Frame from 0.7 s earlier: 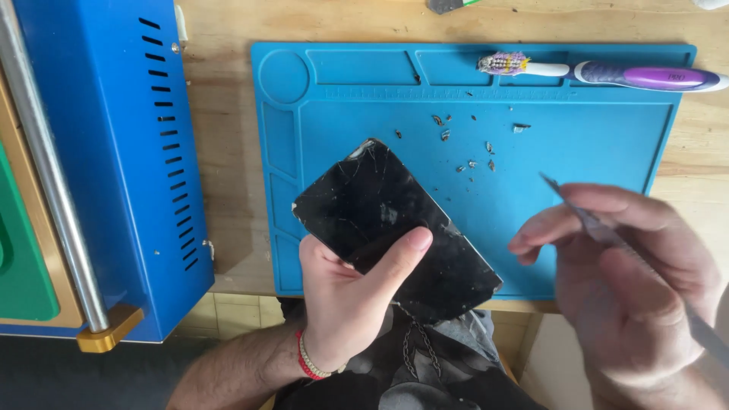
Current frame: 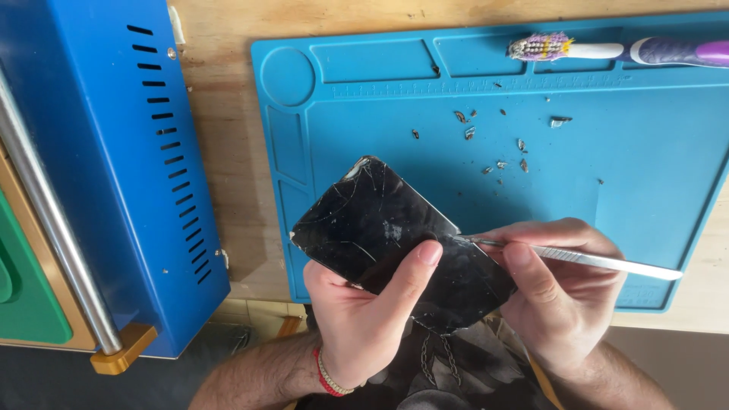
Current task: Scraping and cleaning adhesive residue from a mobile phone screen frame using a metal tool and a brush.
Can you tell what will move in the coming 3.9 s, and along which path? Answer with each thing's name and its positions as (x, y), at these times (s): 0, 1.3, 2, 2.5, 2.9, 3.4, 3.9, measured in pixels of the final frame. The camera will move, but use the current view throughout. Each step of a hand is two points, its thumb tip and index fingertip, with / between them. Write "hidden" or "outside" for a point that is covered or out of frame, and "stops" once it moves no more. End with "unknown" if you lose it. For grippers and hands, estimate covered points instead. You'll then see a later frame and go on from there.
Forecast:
cracked black phone screen: (403, 245) (416, 253) (421, 242) (422, 247) (417, 248) (415, 264) (413, 264)
metal scalpel: (569, 256) (574, 253) (557, 231) (554, 231) (565, 245) (569, 266) (569, 263)
left hand: (433, 241)/(432, 251) (444, 248)/(443, 252) (444, 226)/(428, 240) (448, 225)/(425, 273) (445, 231)/(434, 263) (445, 254)/(428, 247) (441, 253)/(420, 230)
right hand: (515, 246)/(509, 241) (517, 248)/(518, 249) (508, 223)/(503, 225) (507, 222)/(503, 216) (513, 231)/(510, 234) (516, 247)/(515, 256) (512, 251)/(520, 257)

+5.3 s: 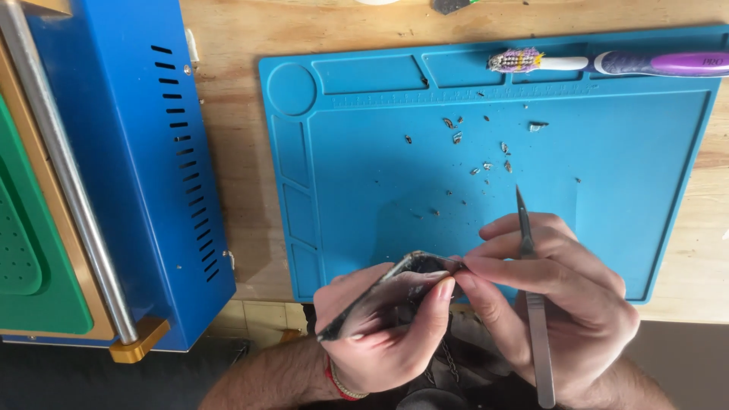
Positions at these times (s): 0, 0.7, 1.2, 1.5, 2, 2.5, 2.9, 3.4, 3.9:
cracked black phone screen: (393, 294) (358, 269) (364, 227) (367, 222) (380, 226) (390, 225) (423, 243) (424, 252) (410, 234)
metal scalpel: (534, 294) (588, 225) (554, 171) (519, 206) (508, 232) (599, 220) (627, 184) (592, 239) (632, 224)
left hand: (446, 279)/(444, 277) (398, 262)/(389, 278) (392, 221)/(384, 207) (407, 224)/(395, 224) (428, 228)/(419, 232) (429, 229)/(427, 210) (434, 252)/(423, 274) (454, 287)/(452, 287) (421, 238)/(431, 198)
right hand: (457, 280)/(474, 267) (535, 202)/(542, 208) (496, 153)/(507, 148) (454, 222)/(442, 201) (444, 226)/(444, 217) (519, 195)/(514, 225) (559, 159)/(538, 152) (485, 255)/(460, 241) (592, 157)/(552, 138)

